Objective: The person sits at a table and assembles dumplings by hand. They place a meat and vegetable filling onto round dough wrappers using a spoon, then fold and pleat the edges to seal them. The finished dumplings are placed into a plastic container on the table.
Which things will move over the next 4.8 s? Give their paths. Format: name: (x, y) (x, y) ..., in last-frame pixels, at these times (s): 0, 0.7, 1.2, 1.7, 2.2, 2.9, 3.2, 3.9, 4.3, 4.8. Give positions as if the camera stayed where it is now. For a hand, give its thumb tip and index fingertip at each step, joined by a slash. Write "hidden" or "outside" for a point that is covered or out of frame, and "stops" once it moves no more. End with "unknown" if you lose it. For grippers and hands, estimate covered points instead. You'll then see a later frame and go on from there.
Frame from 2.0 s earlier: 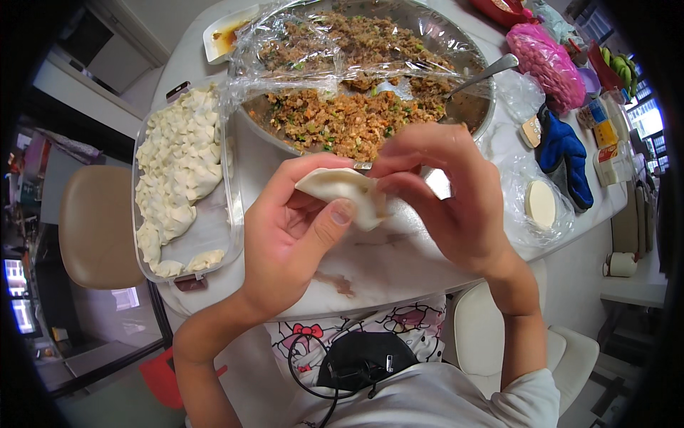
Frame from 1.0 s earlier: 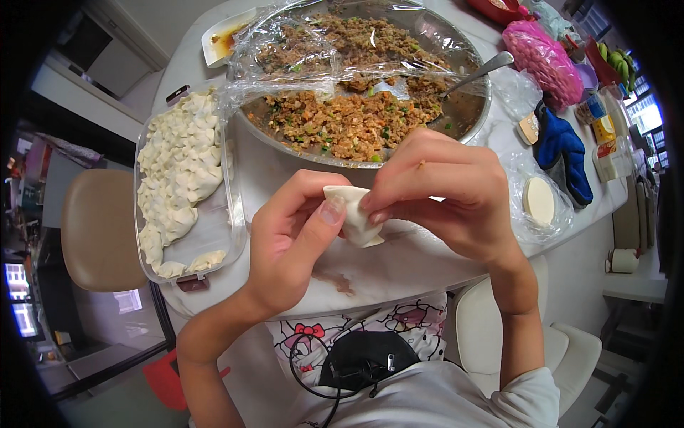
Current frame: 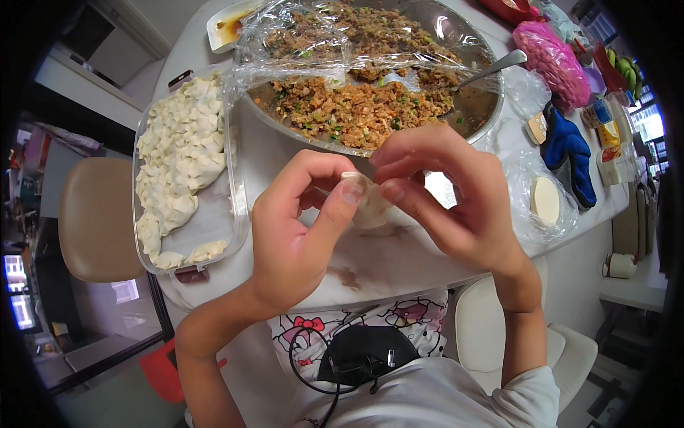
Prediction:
white pleated dumpling: (368, 203) (385, 196) (385, 219) (387, 226) (399, 218) (277, 249) (177, 231) (207, 182) (202, 194) hidden
left hand: (357, 187)/(356, 180) (370, 198)/(368, 160) (376, 208)/(375, 170) (373, 214)/(367, 191) (399, 240)/(392, 202) (297, 256)/(281, 220) (199, 228)/(180, 198) (222, 187)/(208, 171) (147, 181)/(144, 172) (307, 258)/(311, 249)
right hand: (392, 190)/(385, 160) (400, 172)/(392, 151) (405, 210)/(398, 196) (395, 207)/(398, 191) (405, 196)/(407, 175) (421, 161)/(397, 122) (397, 178)/(376, 154) (394, 183)/(376, 169) (479, 116)/(473, 127) (572, 182)/(570, 174)

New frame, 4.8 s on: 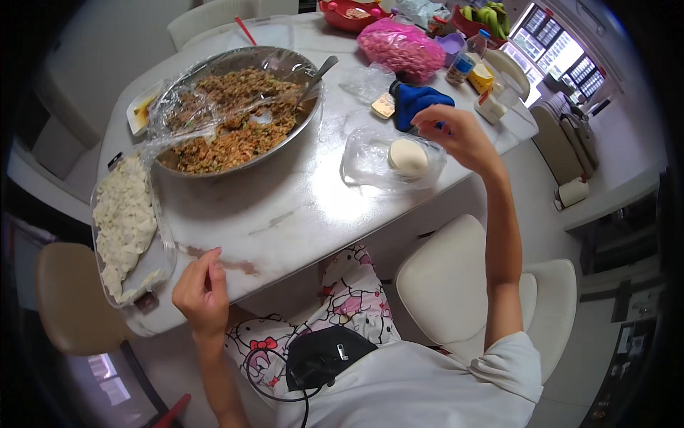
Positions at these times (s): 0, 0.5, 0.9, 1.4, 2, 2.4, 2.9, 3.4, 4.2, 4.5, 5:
round dumpling wrapper: (408, 155) (409, 156) (410, 158) (420, 144) (297, 226) (280, 202) (280, 215) (268, 214) (268, 212) (265, 210) (259, 201)
metal spoon: (316, 78) (316, 78) (316, 78) (316, 78) (316, 78) (311, 85) (300, 96) (294, 107) (281, 117) (285, 118) (295, 117)
left hand: (215, 260)/(216, 252) (212, 254)/(212, 249) (213, 253)/(214, 249) (302, 263)/(294, 241) (296, 219)/(311, 211) (272, 185)/(296, 193) (273, 193)/(303, 204) (268, 206)/(287, 200) (264, 215)/(281, 201) (260, 224)/(279, 198) (237, 228)/(274, 190)
right hand: (424, 130)/(420, 125) (411, 153)/(396, 146) (408, 146)/(406, 141) (432, 138)/(431, 131) (326, 102)/(326, 86) (318, 58)/(320, 68) (322, 70)/(319, 76) (324, 71)/(319, 82) (310, 76)/(303, 90) (315, 68)/(308, 85) (326, 65)/(314, 79)

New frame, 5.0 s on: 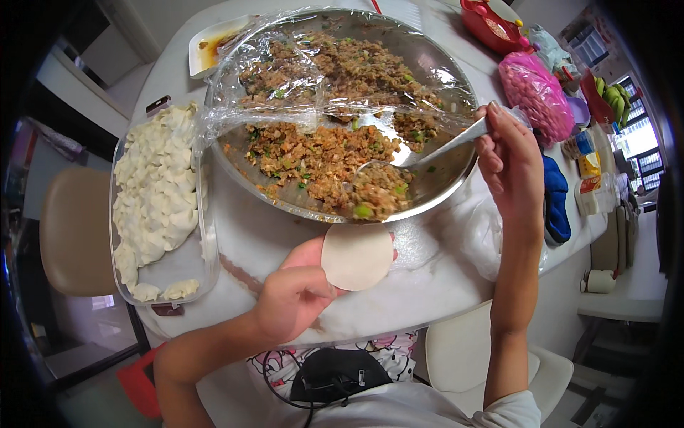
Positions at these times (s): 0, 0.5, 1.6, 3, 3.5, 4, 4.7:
metal spoon: (436, 154) (436, 254) (416, 257) (422, 269) (449, 205) (413, 169) (442, 177)
left hand: (326, 294)/(373, 235) (306, 215)/(378, 234) (313, 224)/(367, 232) (307, 219)/(366, 231) (317, 228)/(367, 231) (336, 280)/(367, 253) (317, 267)/(363, 237)
right hand: (499, 107)/(477, 115) (553, 256)/(520, 229) (511, 245)/(491, 237) (524, 339)/(501, 289) (589, 224)/(551, 211) (496, 171)/(473, 168) (535, 128)/(508, 134)

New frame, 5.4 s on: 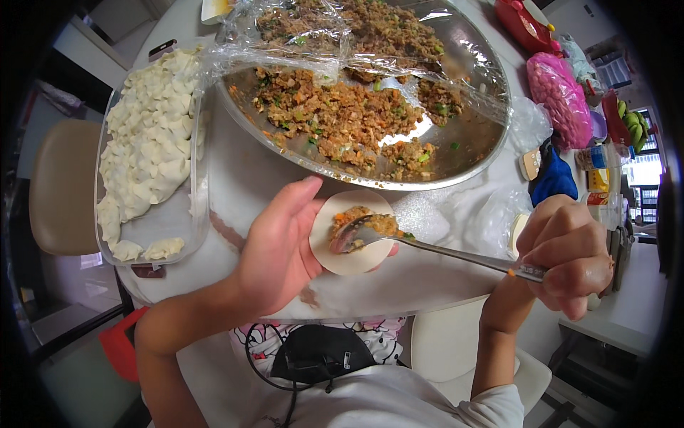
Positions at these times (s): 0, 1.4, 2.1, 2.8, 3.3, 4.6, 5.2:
round dumpling wrapper: (352, 232) (356, 242) (358, 236) (356, 220) (360, 249) (362, 238) (386, 240)
metal spoon: (444, 251) (450, 237) (514, 116) stops
left hand: (312, 173)/(373, 197) (320, 177)/(374, 205) (350, 204)/(372, 213) (350, 184)/(372, 197) (374, 221)/(389, 230) (364, 251)/(395, 189) (375, 251)/(403, 216)
right hand: (567, 323)/(543, 280) (560, 297)/(541, 264) (589, 141)/(573, 122) (474, 219)/(495, 202) (399, 269)/(390, 267) (388, 242)/(391, 221) (409, 238)/(422, 236)

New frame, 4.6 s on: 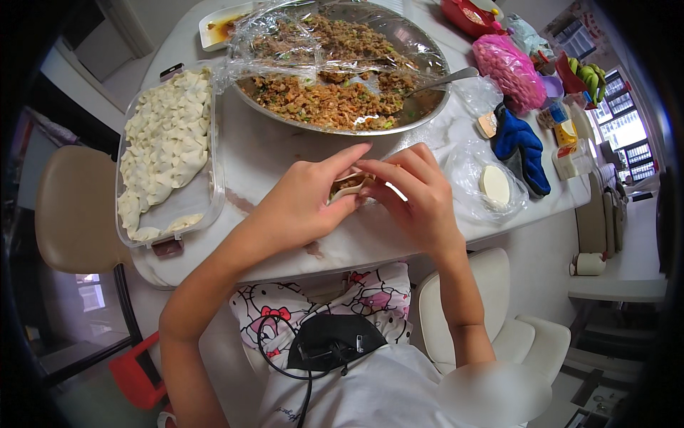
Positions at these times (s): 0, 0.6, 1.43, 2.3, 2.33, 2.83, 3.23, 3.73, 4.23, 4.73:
round dumpling wrapper: (348, 187) (365, 177) (318, 133) (322, 132) (324, 133) (319, 129) (328, 133) (311, 127) (303, 114) (305, 120)
left hand: (353, 200)/(368, 148) (359, 189)/(374, 156) (303, 133)/(304, 105) (312, 125)/(317, 113) (313, 127)/(316, 112) (316, 128)/(325, 111) (309, 123)/(323, 112) (291, 115)/(307, 101) (297, 114)/(311, 107) (308, 124)/(319, 115)
right hand: (370, 189)/(367, 165) (383, 176)/(389, 164) (339, 129)/(338, 107) (334, 118)/(333, 101) (335, 118)/(334, 103) (344, 109)/(340, 98) (342, 118)/(339, 106) (340, 121)/(337, 111) (349, 115)/(346, 95) (354, 128)/(346, 111)

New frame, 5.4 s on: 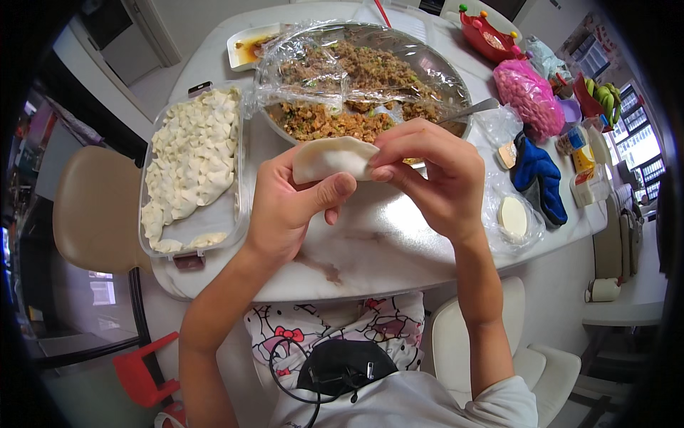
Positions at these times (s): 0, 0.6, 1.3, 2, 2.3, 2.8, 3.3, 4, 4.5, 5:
round dumpling wrapper: (336, 159) (323, 150) (330, 154) (344, 161) (346, 160) (354, 164) (357, 172) (355, 171) (362, 180) (357, 197)
left hand: (348, 179)/(353, 153) (328, 170)/(339, 155) (342, 169)/(351, 156) (353, 175)/(348, 149) (354, 177)/(354, 154) (354, 167)/(350, 146) (340, 159)/(352, 153) (342, 160)/(349, 151) (346, 169)/(345, 154) (348, 172)/(349, 164)
right hand: (375, 171)/(379, 158) (384, 142)/(373, 118) (381, 171)/(366, 152) (376, 172)/(384, 150) (378, 161)/(401, 141) (375, 157)/(366, 130) (376, 165)/(364, 150) (373, 167)/(373, 157) (378, 173)/(391, 137) (372, 175)/(370, 160)

